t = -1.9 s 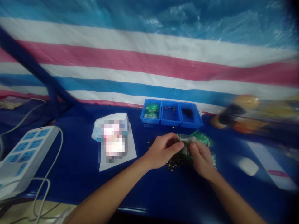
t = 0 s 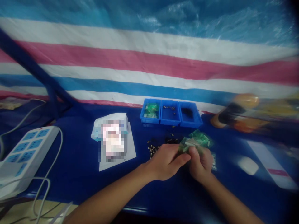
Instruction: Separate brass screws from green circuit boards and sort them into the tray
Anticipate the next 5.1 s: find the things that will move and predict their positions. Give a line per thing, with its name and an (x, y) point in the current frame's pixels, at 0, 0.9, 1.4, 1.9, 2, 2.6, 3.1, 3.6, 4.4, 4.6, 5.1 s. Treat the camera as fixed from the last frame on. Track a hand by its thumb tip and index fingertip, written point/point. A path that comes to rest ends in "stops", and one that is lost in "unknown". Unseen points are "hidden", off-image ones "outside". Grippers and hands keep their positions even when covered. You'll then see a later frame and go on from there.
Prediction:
green circuit board in clear bag: (190, 144) (194, 148) (189, 144) (177, 127) (161, 113) (153, 110) stops
green circuit board in clear bag: (199, 137) (199, 137) (199, 137) (199, 137) (199, 137) (199, 137) (199, 137) (198, 136) (172, 129) stops
left hand: (191, 156)/(184, 163) (188, 156)/(190, 163) (182, 145)/(179, 153) (168, 127)/(169, 131) (156, 115)/(156, 119) (148, 107)/(148, 104) (161, 121)/(159, 115) (172, 131)/(167, 133) (177, 135)/(176, 130) (176, 133)/(175, 130) (175, 133)/(173, 138)
right hand: (191, 148)/(190, 161) (193, 152)/(188, 162) (191, 146)/(192, 158) (195, 142)/(193, 154) (193, 139)/(193, 151) (186, 140)/(191, 152) (192, 137)/(195, 128) (198, 137)/(195, 128) (181, 127)/(182, 123) (178, 134)/(178, 127) (178, 133)/(176, 134)

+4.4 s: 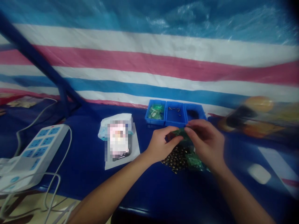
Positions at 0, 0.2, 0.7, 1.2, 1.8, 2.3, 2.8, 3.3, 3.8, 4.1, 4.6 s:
green circuit board in clear bag: (182, 134) (183, 132) (183, 134) (185, 139) (187, 140) (189, 140) stops
left hand: (183, 137)/(182, 133) (182, 136)/(181, 132) (182, 136)/(179, 140) (183, 139)/(182, 146) (183, 139)/(181, 148) (184, 140)/(186, 146) (188, 143)/(187, 149) (187, 142)/(188, 147) (187, 143)/(184, 150) (187, 143)/(183, 150) (186, 141)/(185, 148)
right hand: (188, 130)/(189, 126) (184, 137)/(185, 129) (184, 136)/(182, 137) (184, 140)/(184, 151) (184, 142)/(183, 150) (185, 142)/(187, 152) stops

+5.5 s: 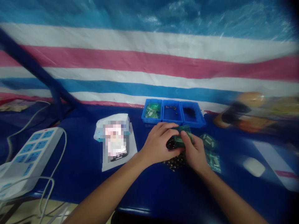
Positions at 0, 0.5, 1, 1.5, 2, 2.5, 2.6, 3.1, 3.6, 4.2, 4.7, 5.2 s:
green circuit board in clear bag: (183, 136) (178, 132) (155, 107) (154, 110) stops
left hand: (181, 147)/(180, 136) (178, 141)/(176, 129) (157, 113)/(156, 103) (161, 121)/(163, 117) (172, 134)/(174, 131) (172, 135)/(174, 133) (171, 135)/(174, 133) (172, 135)/(174, 134) (175, 138)/(176, 135) (175, 138)/(176, 137) (174, 137)/(175, 139) (170, 131)/(172, 133)
right hand: (181, 133)/(183, 144) (189, 130)/(185, 144) (193, 125)/(196, 133) (186, 138)/(181, 136) (187, 138)/(179, 137) (186, 137)/(181, 138) (185, 137)/(181, 138) (184, 136)/(180, 136) (182, 137)/(178, 136) (181, 137)/(177, 137) (179, 138)/(176, 136) (184, 129)/(189, 141)

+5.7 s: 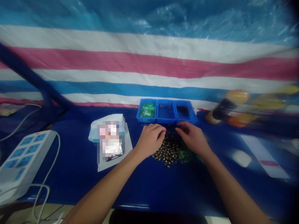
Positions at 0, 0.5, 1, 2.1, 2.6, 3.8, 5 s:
left hand: (164, 132)/(167, 132) (165, 136)/(167, 136) (165, 136)/(168, 135) (169, 135)/(170, 134) (165, 130)/(166, 130) (166, 138)/(166, 137) (163, 131)/(167, 128)
right hand: (177, 129)/(177, 126) (173, 137)/(171, 136) (174, 133)/(172, 134) (171, 134)/(169, 132) (175, 128)/(177, 138) (171, 131)/(169, 130) (176, 126)/(183, 137)

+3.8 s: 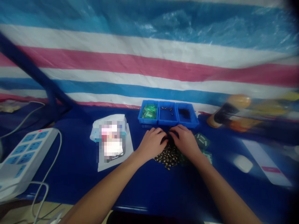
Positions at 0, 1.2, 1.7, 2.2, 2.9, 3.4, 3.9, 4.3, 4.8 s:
left hand: (167, 140)/(167, 139) (164, 133)/(168, 130) (166, 133)/(169, 132) (166, 132)/(168, 130) (165, 134)/(166, 134) (164, 138)/(165, 138) (164, 139)/(165, 140) (164, 138)/(165, 140) (169, 135)/(169, 137)
right hand: (172, 133)/(170, 132) (178, 128)/(185, 139) (178, 128)/(176, 125) (171, 135)/(169, 137) (191, 119)/(188, 122) (172, 136)/(171, 132) (175, 135)/(170, 132) (175, 133)/(170, 133) (171, 137)/(170, 133)

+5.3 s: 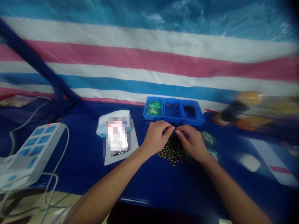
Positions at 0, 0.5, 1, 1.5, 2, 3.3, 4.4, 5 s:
left hand: (173, 127)/(172, 131) (163, 119)/(168, 124) (168, 125)/(168, 130) (166, 131)/(170, 131) (166, 133)/(171, 135) (169, 134)/(171, 133) (160, 130)/(163, 132) (170, 128)/(174, 128)
right hand: (177, 132)/(175, 133) (181, 127)/(179, 128) (183, 124)/(186, 135) (182, 129)/(179, 127) (180, 132)/(177, 132) (186, 122)/(189, 134) (189, 123)/(187, 122) (178, 130)/(176, 134)

